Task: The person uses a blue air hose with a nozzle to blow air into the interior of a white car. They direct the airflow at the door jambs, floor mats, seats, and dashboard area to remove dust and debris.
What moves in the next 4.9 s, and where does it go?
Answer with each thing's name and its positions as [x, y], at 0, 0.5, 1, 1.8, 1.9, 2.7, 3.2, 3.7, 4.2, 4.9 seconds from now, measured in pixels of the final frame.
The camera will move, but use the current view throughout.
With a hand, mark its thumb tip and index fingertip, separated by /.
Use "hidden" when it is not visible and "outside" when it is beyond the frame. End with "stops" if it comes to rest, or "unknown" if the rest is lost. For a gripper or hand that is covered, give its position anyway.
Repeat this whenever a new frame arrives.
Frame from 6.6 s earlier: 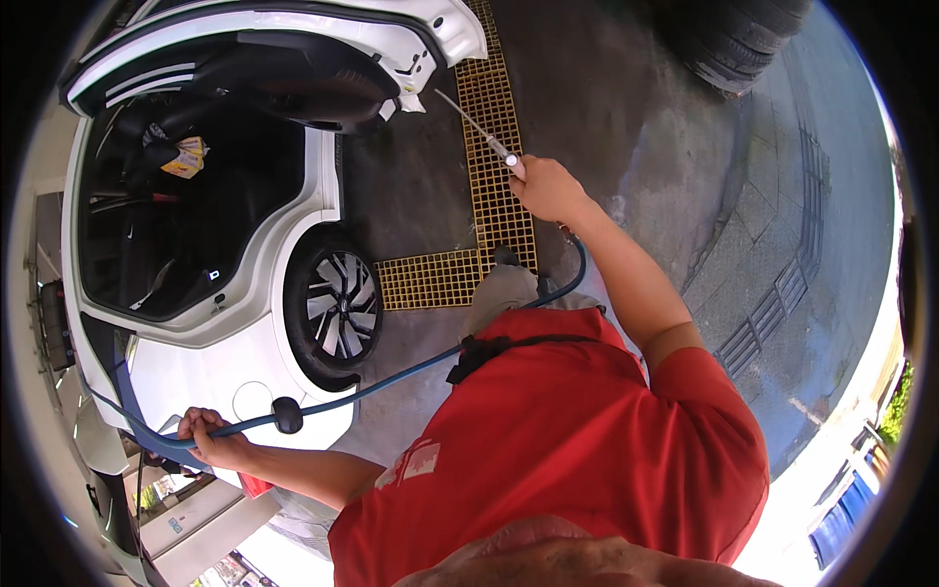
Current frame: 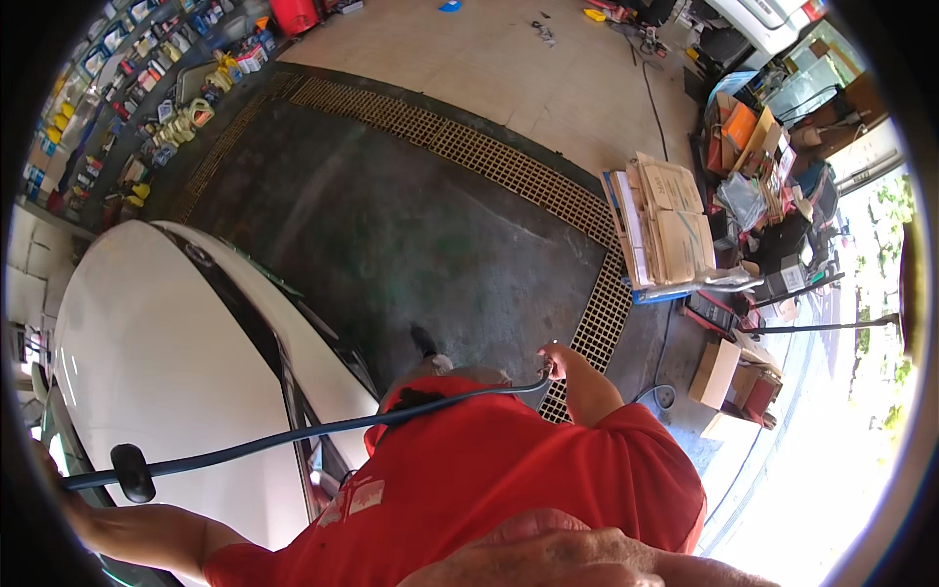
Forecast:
metal air blow gun: [547, 362] [497, 256] [426, 116] [179, 98] [178, 101] [139, 142] [99, 182] [80, 240] [63, 278] [30, 303]
blue air hose with black stopper: [293, 436] [266, 338] [231, 118] [151, 89] [152, 92] [117, 135] [80, 180] [63, 216] [49, 278] [32, 314]
right hand: [537, 353]/[543, 358] [486, 248]/[493, 251] [413, 112]/[419, 116] [192, 85]/[192, 90] [190, 90]/[190, 93] [146, 130]/[148, 136] [104, 170]/[105, 175] [83, 228]/[85, 230] [66, 270]/[66, 272] [31, 305]/[28, 308]

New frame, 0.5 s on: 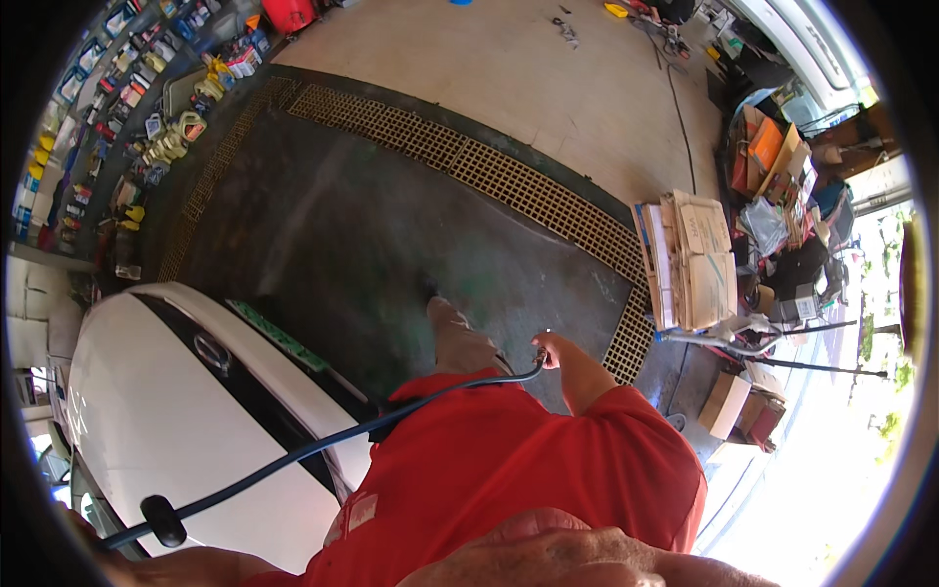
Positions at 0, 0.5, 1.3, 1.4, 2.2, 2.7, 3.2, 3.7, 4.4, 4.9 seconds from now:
metal air blow gun: [541, 352] [458, 176] [151, 157] [151, 159] [120, 195] [85, 240] [75, 300] [64, 334] [34, 363] [46, 381]
blue air hose with black stopper: [308, 451] [215, 265] [110, 170] [112, 171] [90, 206] [61, 252] [52, 289] [51, 350] [39, 373] [45, 383]
right hand: [530, 343]/[538, 347] [442, 170]/[449, 174] [165, 141]/[165, 145] [163, 144]/[165, 148] [125, 181]/[128, 187] [87, 226]/[90, 231] [76, 286]/[79, 287] [65, 326]/[66, 328] [36, 365]/[34, 368] [46, 381]/[43, 379]

